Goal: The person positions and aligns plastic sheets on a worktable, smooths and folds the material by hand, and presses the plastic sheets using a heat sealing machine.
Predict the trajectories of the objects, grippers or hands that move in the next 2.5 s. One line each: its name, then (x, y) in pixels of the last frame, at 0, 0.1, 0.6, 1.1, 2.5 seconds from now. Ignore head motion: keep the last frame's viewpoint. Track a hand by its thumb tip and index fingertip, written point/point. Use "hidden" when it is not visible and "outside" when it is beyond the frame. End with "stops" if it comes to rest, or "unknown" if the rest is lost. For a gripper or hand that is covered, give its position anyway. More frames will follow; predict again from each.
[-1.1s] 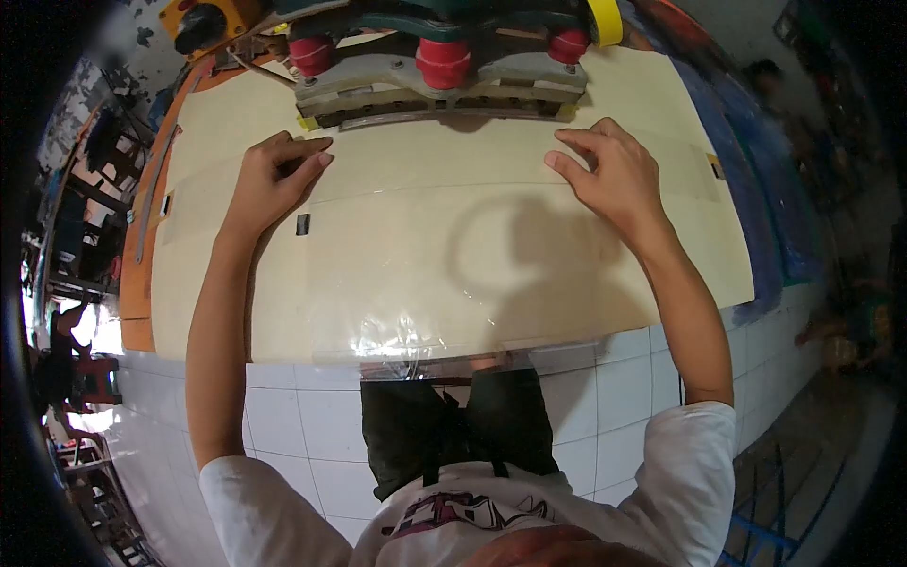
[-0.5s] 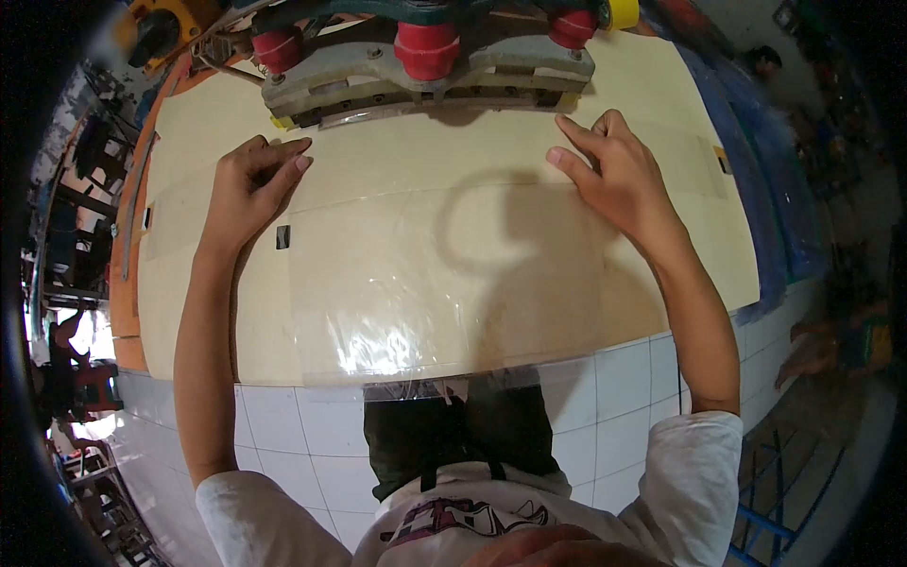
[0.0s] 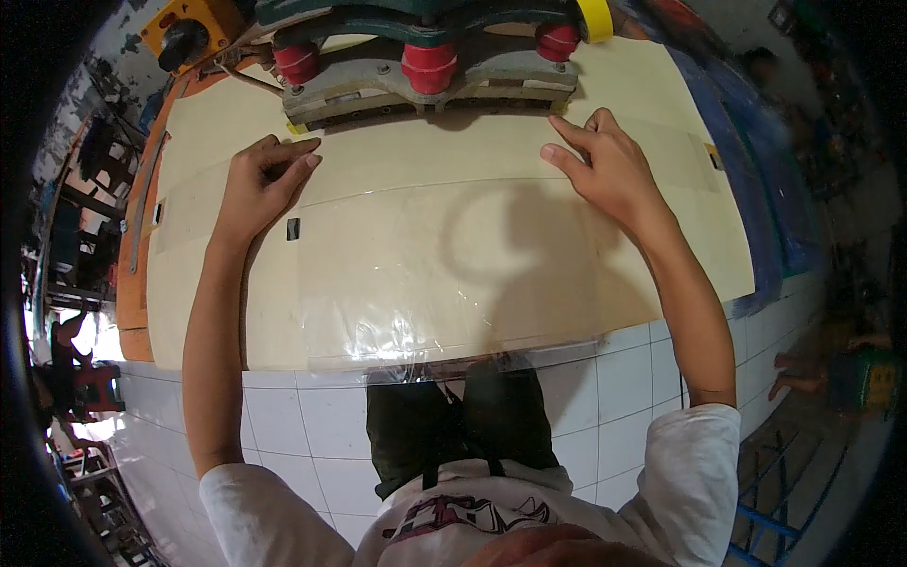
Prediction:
left hand: (313, 158)/(313, 146) (312, 157)/(312, 145) (269, 182)/(275, 172) (185, 286)/(195, 289) (189, 291)/(199, 291)
right hand: (549, 153)/(559, 122) (549, 151)/(560, 122) (583, 179)/(582, 154) (725, 252)/(715, 246) (723, 253)/(714, 250)

